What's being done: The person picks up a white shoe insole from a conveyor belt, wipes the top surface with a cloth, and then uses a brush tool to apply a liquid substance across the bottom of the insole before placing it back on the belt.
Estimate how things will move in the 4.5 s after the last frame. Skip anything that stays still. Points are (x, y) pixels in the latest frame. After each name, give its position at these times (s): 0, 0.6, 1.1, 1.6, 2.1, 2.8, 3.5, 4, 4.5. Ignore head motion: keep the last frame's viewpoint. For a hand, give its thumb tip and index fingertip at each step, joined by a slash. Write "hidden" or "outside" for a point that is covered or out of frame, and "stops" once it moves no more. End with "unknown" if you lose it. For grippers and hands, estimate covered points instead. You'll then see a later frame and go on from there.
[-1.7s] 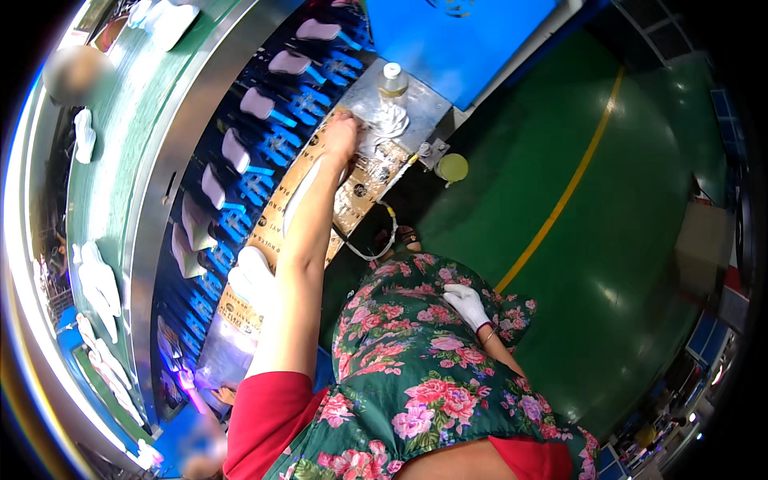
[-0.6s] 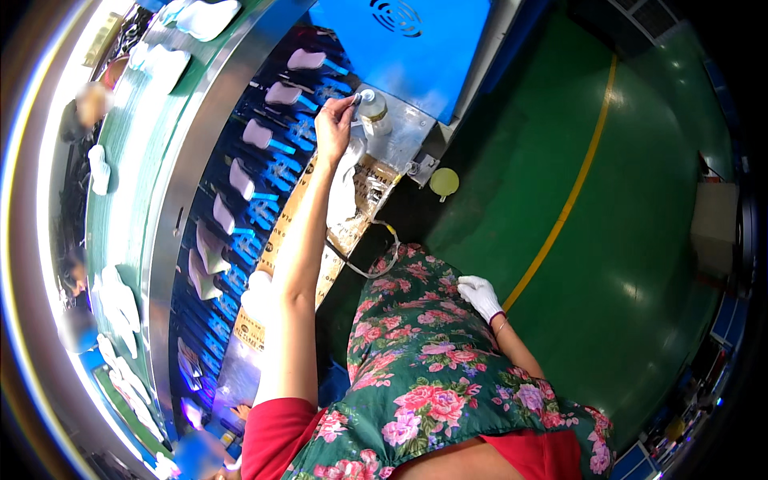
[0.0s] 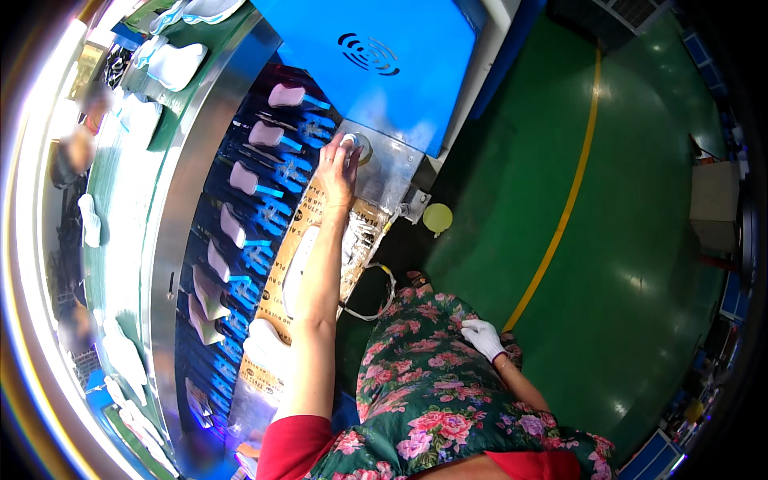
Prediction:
white wiping cloth: (353, 234) (363, 216) (372, 212) (373, 217) (370, 217) (367, 225) (352, 229) (362, 235) (228, 342)
clear plastic bottle with white cap: (358, 149) (351, 148) (345, 157) (353, 160) (350, 159) (353, 164) (332, 151) (352, 165) (344, 178)
left hand: (358, 148)/(349, 139) (327, 153)/(336, 152) (337, 162)/(346, 158) (337, 162)/(345, 157) (331, 165)/(337, 159) (315, 161)/(322, 156) (325, 146)/(312, 143) (353, 155)/(349, 150) (189, 351)/(190, 333)
right hand: (463, 329)/(463, 324) (462, 329)/(463, 324) (461, 326)/(462, 320) (461, 326)/(462, 322) (459, 329)/(459, 325) (456, 331)/(457, 327) (460, 337)/(458, 331) (460, 331)/(456, 324) (367, 348)/(362, 338)

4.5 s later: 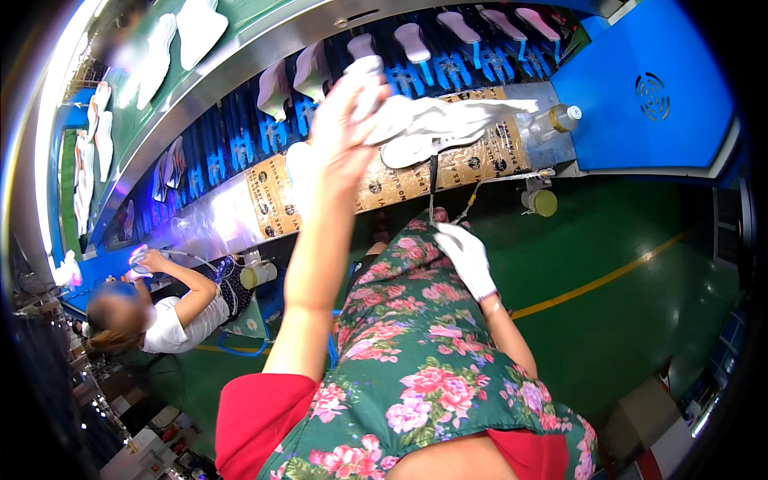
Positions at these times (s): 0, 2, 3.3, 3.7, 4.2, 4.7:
white wiping cloth: (414, 118) hidden (224, 224) (219, 218) (219, 224) (227, 230)
left hand: (355, 82)/(369, 71) (246, 231)/(238, 221) (243, 237)/(237, 227) (238, 233)/(231, 224) (239, 239)/(234, 233) (241, 242)/(236, 237)
right hand: (442, 241)/(441, 229) (258, 254)/(274, 166) (259, 253)/(267, 172) (256, 257)/(268, 176) stops

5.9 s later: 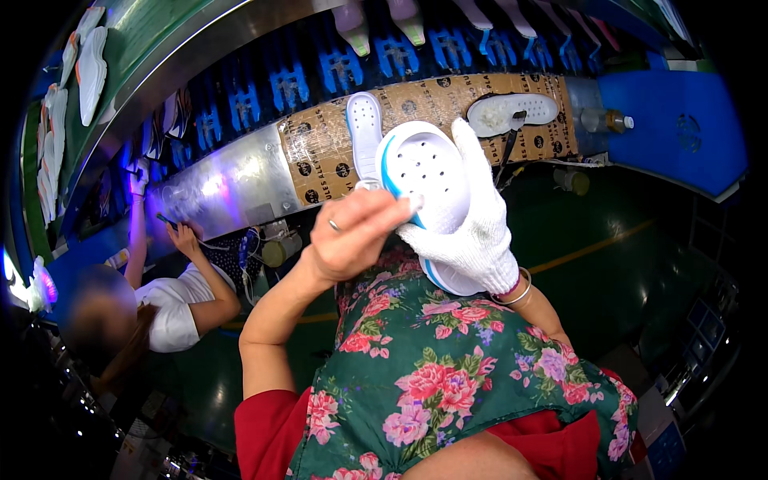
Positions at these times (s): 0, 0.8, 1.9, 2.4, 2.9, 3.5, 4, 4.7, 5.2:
white wiping cloth: (410, 202) (350, 184) (360, 195) (366, 206) (345, 209) (353, 222) (344, 224) (347, 217) (324, 195)
white shoe sole with blue stripe: (432, 202) (426, 204) (418, 205) (412, 207) (406, 211) (405, 214) (405, 217) (397, 216) (393, 218)
left hand: (379, 201)/(398, 185) (375, 208)/(395, 196) (368, 205)/(372, 186) (373, 211)/(380, 198) (366, 214)/(369, 205) (366, 223)/(370, 214) (353, 239)/(353, 230) (351, 222)/(355, 214) (350, 224)/(356, 214)
right hand: (412, 227)/(465, 124) (406, 230)/(459, 127) (396, 237)/(456, 126) (392, 235)/(449, 131) (390, 238)/(442, 136) unknown

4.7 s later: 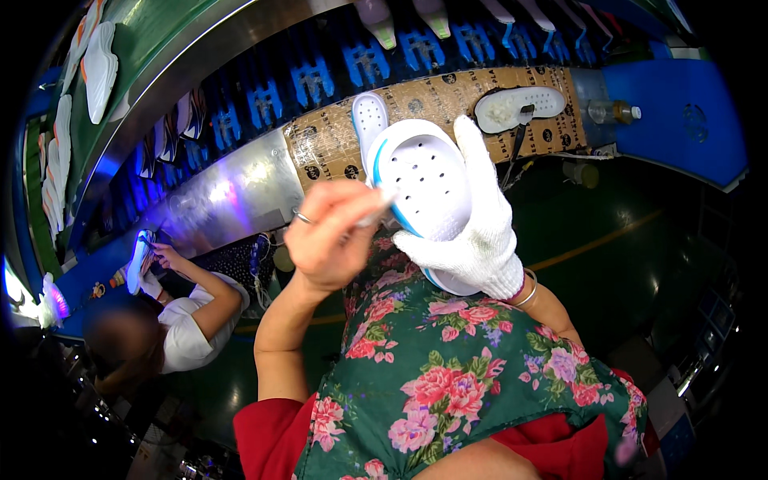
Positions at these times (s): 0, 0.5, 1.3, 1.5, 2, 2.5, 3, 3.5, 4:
white wiping cloth: (378, 204) (353, 181) (368, 203) (369, 195) (365, 193) (364, 189) (388, 224) (358, 213) (361, 180)
left hand: (382, 211)/(389, 199) (379, 214)/(390, 200) (379, 212)/(387, 199) (377, 211)/(389, 200) (381, 220)/(388, 209) (393, 211)/(397, 199) (394, 222)/(402, 211) (350, 216)/(358, 201) (391, 210)/(398, 196)

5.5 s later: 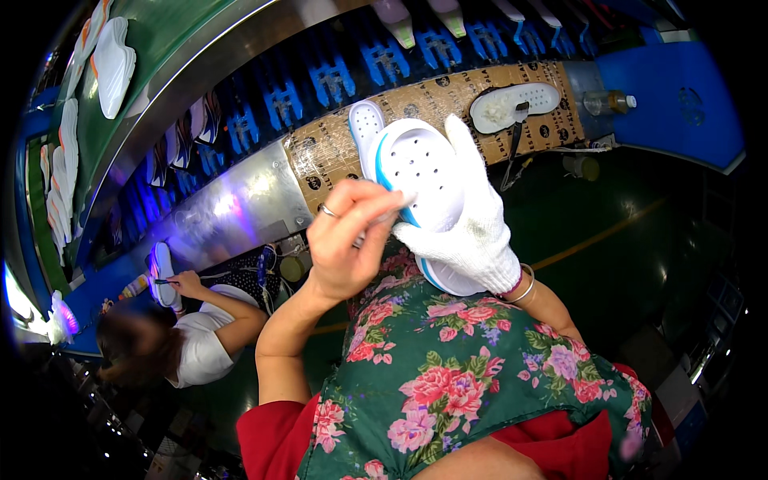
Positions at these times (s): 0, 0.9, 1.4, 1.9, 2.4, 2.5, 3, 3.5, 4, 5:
white wiping cloth: (374, 222) (353, 207) (397, 201) (371, 204) (362, 199) (375, 189) (374, 187) (377, 187) (375, 189) (356, 205)
left hand: (385, 204)/(397, 187) (342, 208)/(348, 189) (387, 204)/(398, 185) (397, 220)/(407, 209) (388, 217)/(395, 200) (380, 210)/(386, 191) (371, 200)/(380, 185) (380, 209)/(388, 189) (371, 209)/(382, 196) (354, 208)/(363, 177)

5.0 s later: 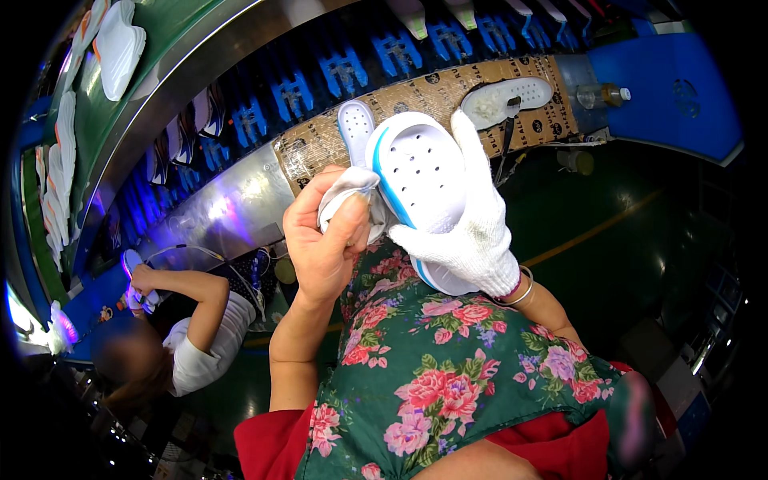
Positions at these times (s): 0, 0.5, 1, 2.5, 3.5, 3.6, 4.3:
white wiping cloth: (353, 197) (358, 209) (363, 216) (463, 231) (325, 247) (335, 244) (335, 224)
white shoe sole with blue stripe: (426, 197) (423, 205) (419, 204) outside hidden hidden hidden
white shoe sole with blue stripe: hidden hidden hidden (439, 150) (405, 143) (416, 145) (410, 185)
left hand: (352, 199)/(359, 169) (389, 210)/(390, 198) (382, 206)/(383, 192) (463, 207)/(465, 202) (294, 236)/(297, 229) (289, 234)/(293, 227) (307, 201)/(312, 190)
right hand: (403, 233)/(465, 118) (404, 232)/(459, 124) (402, 234)/(455, 125) outside (405, 140)/(430, 94) (409, 144)/(439, 100) (389, 189)/(427, 87)

